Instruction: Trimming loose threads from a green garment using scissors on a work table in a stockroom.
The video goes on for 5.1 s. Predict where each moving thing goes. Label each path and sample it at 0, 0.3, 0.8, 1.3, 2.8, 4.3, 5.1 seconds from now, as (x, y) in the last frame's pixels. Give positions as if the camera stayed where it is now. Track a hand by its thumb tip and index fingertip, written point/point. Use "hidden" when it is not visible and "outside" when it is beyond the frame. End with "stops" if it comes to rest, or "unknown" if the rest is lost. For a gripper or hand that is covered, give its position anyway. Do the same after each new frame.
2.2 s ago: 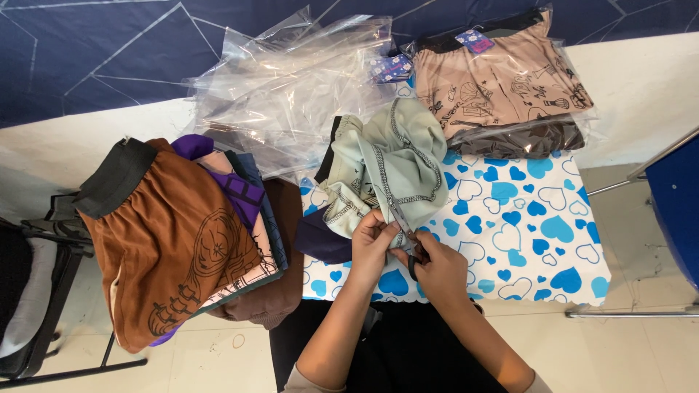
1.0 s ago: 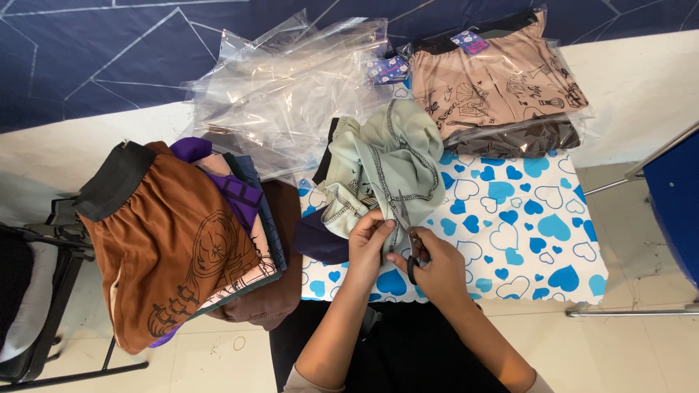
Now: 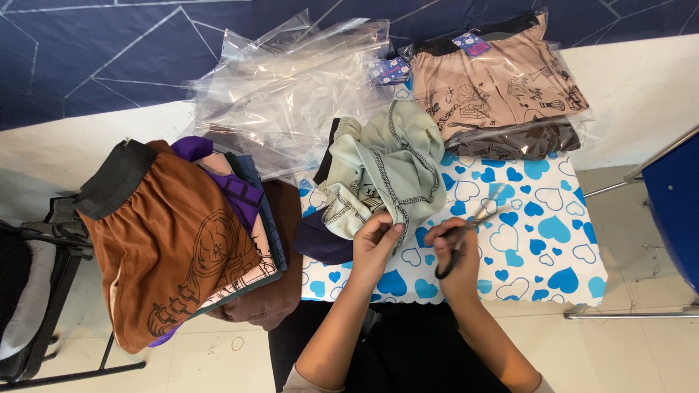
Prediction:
black-handled scissors: (467, 227) (485, 226) (416, 251) (420, 254) (415, 236) (411, 219) (413, 219)
left hand: (403, 222)/(401, 225) (403, 228)/(407, 216) (389, 213)/(387, 208) (396, 223)/(394, 217) (393, 231)/(397, 227) (387, 227)/(383, 204) (388, 234)/(385, 208)
right hand: (434, 233)/(442, 226) (453, 230)/(459, 219) (396, 255)/(413, 232) (405, 252)/(420, 233) (430, 251)/(425, 231) (419, 245)/(421, 202) (422, 239)/(421, 203)

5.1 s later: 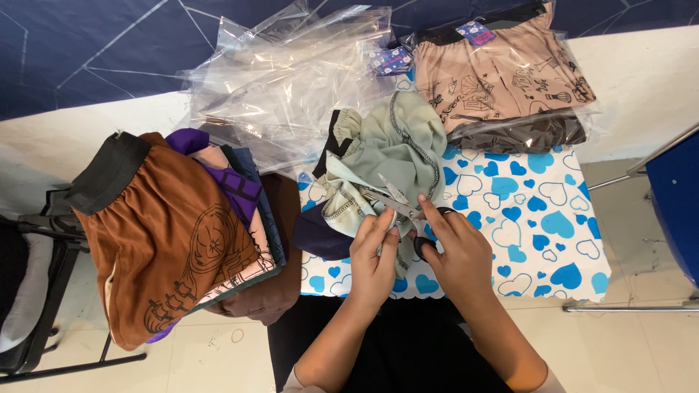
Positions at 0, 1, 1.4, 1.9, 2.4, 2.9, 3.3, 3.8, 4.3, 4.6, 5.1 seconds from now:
black-handled scissors: (414, 215) (626, 220) (526, 212) (441, 228) (436, 224) (439, 229) (504, 218) (452, 234) (438, 230) (437, 230) (462, 241)
left hand: (389, 231)/(386, 204) (382, 226)/(373, 220) (394, 217)/(387, 203) (377, 221)/(390, 208) (379, 219)/(389, 204) (377, 221)/(387, 207) (373, 222)/(384, 207) (375, 220)/(388, 207) (375, 222)/(388, 212) stops
right hand: (423, 235)/(423, 199) (624, 216)/(602, 208) (495, 216)/(501, 204) (445, 252)/(449, 219) (450, 252)/(448, 219) (448, 254)/(446, 223) (472, 224)/(482, 205) (437, 243)/(454, 213) (434, 255)/(442, 219) (437, 255)/(442, 221) (444, 243)/(451, 218)

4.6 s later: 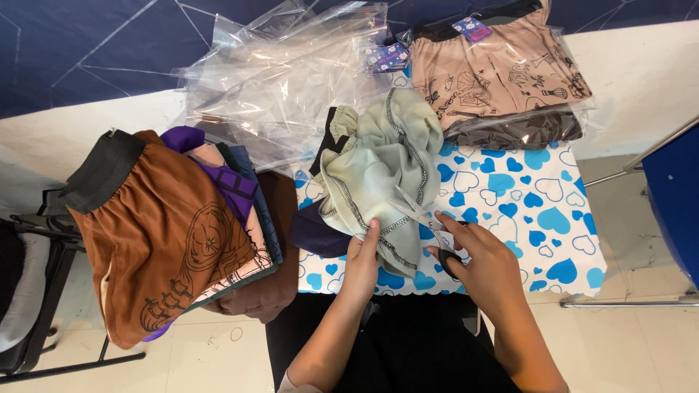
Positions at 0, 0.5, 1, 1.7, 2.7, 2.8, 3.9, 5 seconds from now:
pale green shorts with navy pocket: (381, 176) (382, 175) (386, 179) (389, 184) stops
black-handled scissors: (435, 227) (460, 238) (483, 212) (490, 205) (501, 204) (502, 204) (518, 205) (520, 212)
left hand: (371, 220)/(384, 206) (371, 223)/(381, 208) (395, 235)/(401, 219) (360, 223)/(352, 206) (390, 331)/(404, 302) (390, 307)/(398, 285) (329, 220)/(351, 211) (365, 229)/(357, 206)
right hand: (434, 253)/(439, 218) (442, 240)/(449, 216) (454, 223)/(461, 214) (455, 221)/(466, 212) (465, 216)/(477, 210) (466, 216)/(478, 210) (480, 213)/(494, 208) (477, 221)/(493, 214)

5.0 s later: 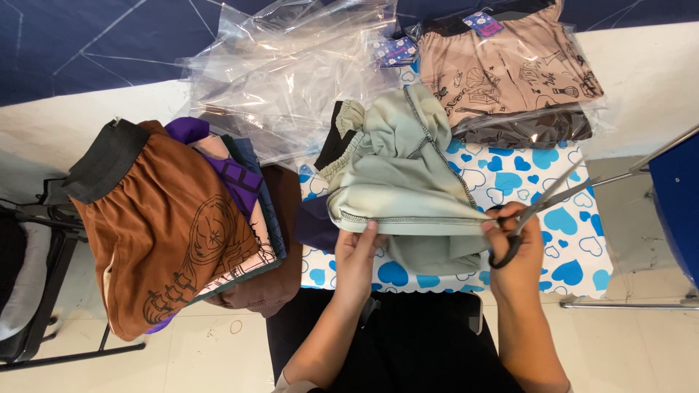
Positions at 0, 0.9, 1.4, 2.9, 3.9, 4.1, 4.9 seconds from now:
black-handled scissors: (530, 212) (462, 243) (540, 218) (498, 239) (476, 233) (453, 223) (489, 175)
left hand: (371, 225)/(363, 202) (386, 253)/(365, 212) (386, 257)/(373, 219) (396, 236)/(398, 232) (366, 207)/(357, 206) (352, 233)/(342, 225) (361, 231)/(352, 210)
right hand: (485, 220)/(502, 213) (430, 244)/(456, 224) (494, 221)/(519, 215) (470, 231)/(496, 220) (446, 230)/(470, 218) (437, 230)/(448, 214) (450, 187)/(468, 178)

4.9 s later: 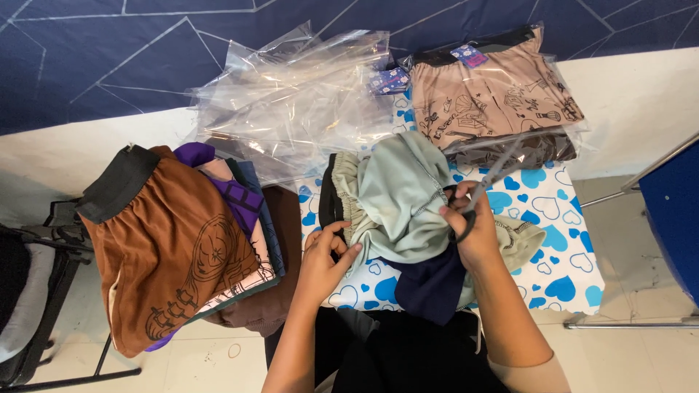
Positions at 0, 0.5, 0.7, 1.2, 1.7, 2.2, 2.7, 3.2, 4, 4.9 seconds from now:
pale green shorts with navy pocket: (400, 210) (403, 226) (404, 227) (398, 213) stops
black-handled scissors: (478, 193) (495, 205) (496, 206) (475, 216) (452, 241) stops
left hand: (358, 247)/(349, 228) (362, 252)/(352, 229) (363, 252)/(350, 226) (434, 239)/(427, 214) (420, 234)/(426, 226) (422, 232)/(418, 235) (421, 233)/(422, 230) stops
right hand: (442, 205)/(459, 196) (450, 231)/(472, 217) (450, 229)/(470, 218) (435, 231)/(448, 226) (446, 268)/(458, 243) (446, 264)/(457, 239) (444, 270)/(455, 246) stops

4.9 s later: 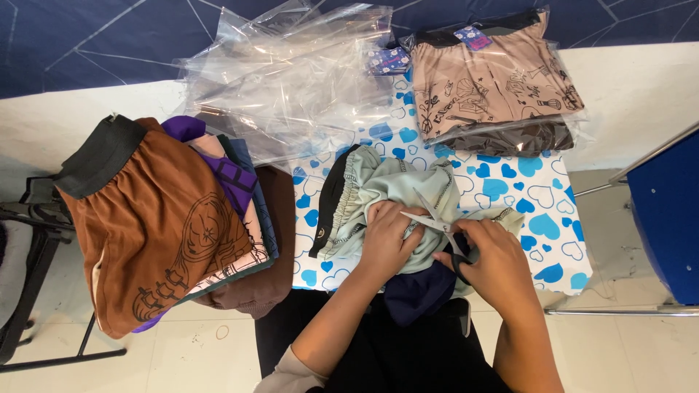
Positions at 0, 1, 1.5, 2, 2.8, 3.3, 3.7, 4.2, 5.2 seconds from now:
black-handled scissors: (447, 229) (487, 221) (474, 223) (468, 226) (470, 223) (484, 209) (491, 201) (497, 202) (470, 211)
left hand: (420, 221)/(425, 213) (419, 221)/(422, 210) (418, 222)/(415, 213) (413, 221)/(412, 214) (393, 223)/(399, 208) (411, 239)/(431, 242) (422, 247)/(441, 257) (442, 266)/(442, 261) (419, 235)/(420, 218)
right hand: (440, 259)/(454, 231) (460, 227)/(479, 215) (442, 235)/(455, 223) (440, 238)/(451, 223) (438, 234)/(451, 218) (452, 225)/(460, 214) (455, 212)/(463, 206) (464, 210)/(470, 205) (437, 229)/(463, 198)

